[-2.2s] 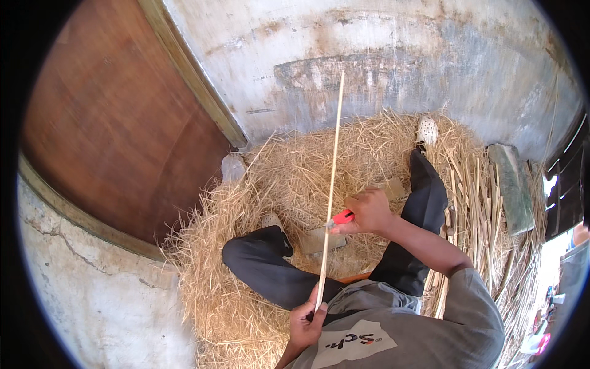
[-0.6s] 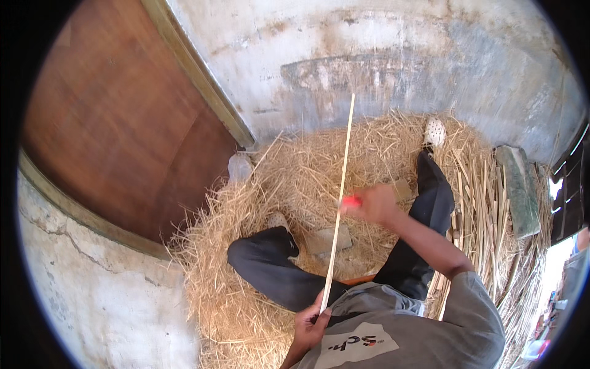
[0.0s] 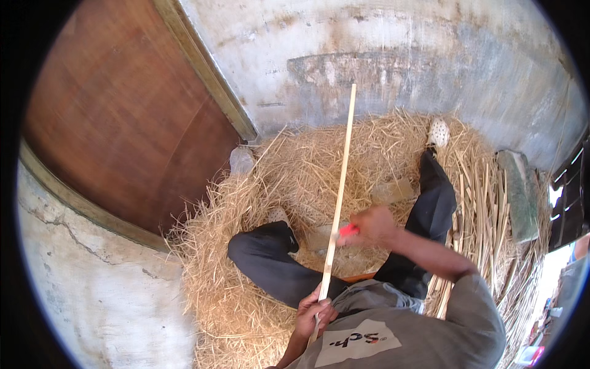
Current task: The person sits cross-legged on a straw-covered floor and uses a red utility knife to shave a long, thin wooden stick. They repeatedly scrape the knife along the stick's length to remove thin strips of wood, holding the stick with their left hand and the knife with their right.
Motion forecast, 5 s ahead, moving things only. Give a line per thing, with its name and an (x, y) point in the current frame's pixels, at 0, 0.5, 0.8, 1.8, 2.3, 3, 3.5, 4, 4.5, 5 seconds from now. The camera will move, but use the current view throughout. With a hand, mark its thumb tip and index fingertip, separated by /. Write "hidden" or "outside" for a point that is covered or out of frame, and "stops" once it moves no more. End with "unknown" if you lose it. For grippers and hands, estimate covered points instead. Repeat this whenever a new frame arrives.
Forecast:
long thin wooden stick: (338, 207) (340, 205) (335, 206) (338, 204) (346, 201) (344, 197) (354, 208) (385, 231) (370, 203) (335, 210)
red utility knife: (348, 231) (349, 217) (341, 242) (345, 224) (353, 224) (352, 218) (375, 164) (426, 120) (382, 191) (355, 240)
left hand: (326, 301)/(328, 280) (322, 294)/(333, 282) (319, 292)/(333, 281) (323, 296)/(335, 285) (326, 306)/(335, 295) (324, 310)/(333, 297) (327, 318)/(336, 307) (330, 329)/(337, 321) (332, 308)/(338, 304) (328, 273)/(335, 281)
right hand: (343, 233)/(365, 219) (337, 260)/(359, 242) (334, 255)/(356, 237) (338, 227)/(356, 216) (346, 227)/(365, 214) (345, 222)/(362, 210) (363, 170)/(383, 165) (419, 111)/(425, 129) (364, 191)/(360, 201) (343, 255)/(358, 234)

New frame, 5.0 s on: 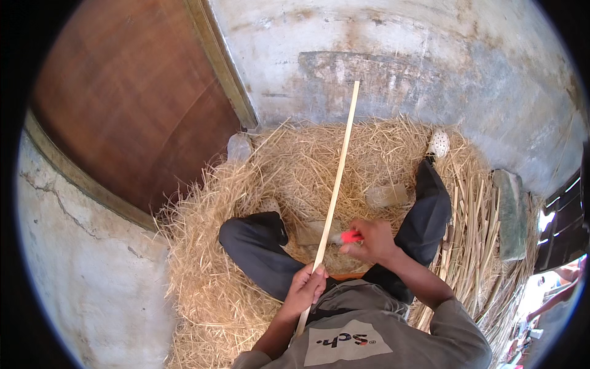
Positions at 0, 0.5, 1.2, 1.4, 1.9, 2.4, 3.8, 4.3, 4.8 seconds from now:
long thin wooden stick: (333, 205) (334, 215) (343, 219) (339, 212) (365, 226) (347, 210) (330, 212) stops
red utility knife: (350, 237) (348, 216) (365, 179) (347, 220) (408, 136) (348, 241) (337, 231) (335, 230) (338, 223)
left hand: (320, 268)/(326, 277) (318, 263)/(322, 279) (325, 272)/(325, 287) (324, 271)/(325, 284) (332, 293)/(331, 306) (330, 261)/(330, 275) (323, 262)/(323, 275) (318, 256)/(320, 272) (323, 254)/(325, 269)
right hand: (337, 251)/(354, 232) (332, 238)/(355, 225) (347, 194)/(364, 195) (342, 216)/(357, 209) (404, 126)/(410, 145) (341, 245)/(358, 235) (328, 247)/(353, 225) (325, 247)/(350, 232) (332, 224)/(354, 213)

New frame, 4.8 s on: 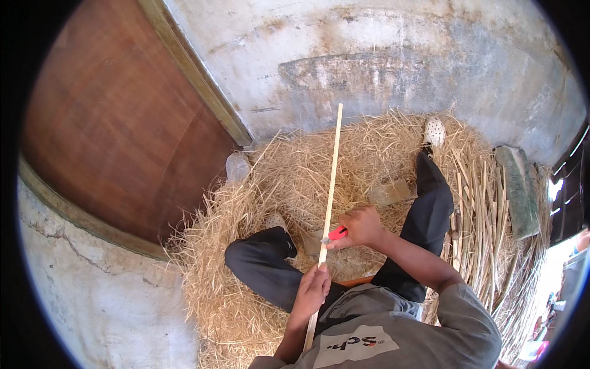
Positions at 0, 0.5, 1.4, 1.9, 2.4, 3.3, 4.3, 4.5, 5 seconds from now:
long thin wooden stick: (327, 223) (331, 225) (346, 225) (357, 231) (347, 222) (338, 230) (360, 235) (380, 229) (349, 223)
red utility knife: (337, 233) (344, 208) (363, 195) (390, 144) (353, 249) (355, 200) (393, 143) (416, 129) (370, 231)
left hand: (324, 267)/(329, 281) (328, 275)/(330, 291) (331, 288)/(333, 303) (329, 311)/(329, 325) (334, 283)/(343, 282) (335, 291)/(339, 285) (336, 313)/(345, 309) (338, 319)/(347, 317) (331, 280)/(345, 281)
right hand: (331, 235)/(354, 221) (338, 208)/(356, 205) (351, 206)/(371, 195) (381, 141)/(395, 150) (347, 253)/(364, 239) (344, 208)/(364, 202) (381, 147)/(394, 148) (406, 129)/(414, 143) (364, 230)/(372, 233)

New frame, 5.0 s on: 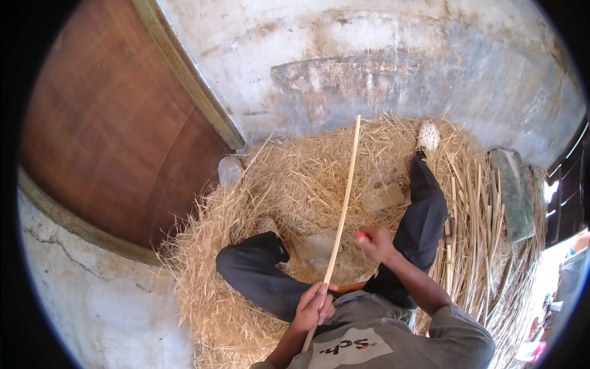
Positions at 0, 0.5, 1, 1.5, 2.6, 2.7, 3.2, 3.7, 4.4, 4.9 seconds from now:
long thin wooden stick: (340, 231) (338, 237) (333, 240) (348, 249) (339, 237) (336, 235) (337, 238) (352, 237) (348, 237) (332, 235)
red utility knife: (361, 238) (353, 224) (349, 219) (379, 168) (358, 206) (346, 238) (356, 203) (385, 147) (372, 195) (351, 249)
left hand: (322, 288)/(336, 288) (324, 286)/(337, 289) (325, 290)/(333, 293) (326, 318)/(334, 321) (327, 292)/(334, 294) (326, 293)/(332, 295) (327, 296)/(333, 297) (332, 318)/(337, 317) (329, 313)/(333, 314) (322, 281)/(331, 289)
right hand: (355, 238)/(363, 240) (342, 229)/(361, 224) (339, 224)/(360, 212) (369, 171)/(383, 169) (343, 222)/(366, 216) (337, 239)/(359, 228) (342, 219)/(366, 206) (374, 147)/(388, 149) (358, 191)/(362, 203) (341, 258)/(360, 246)

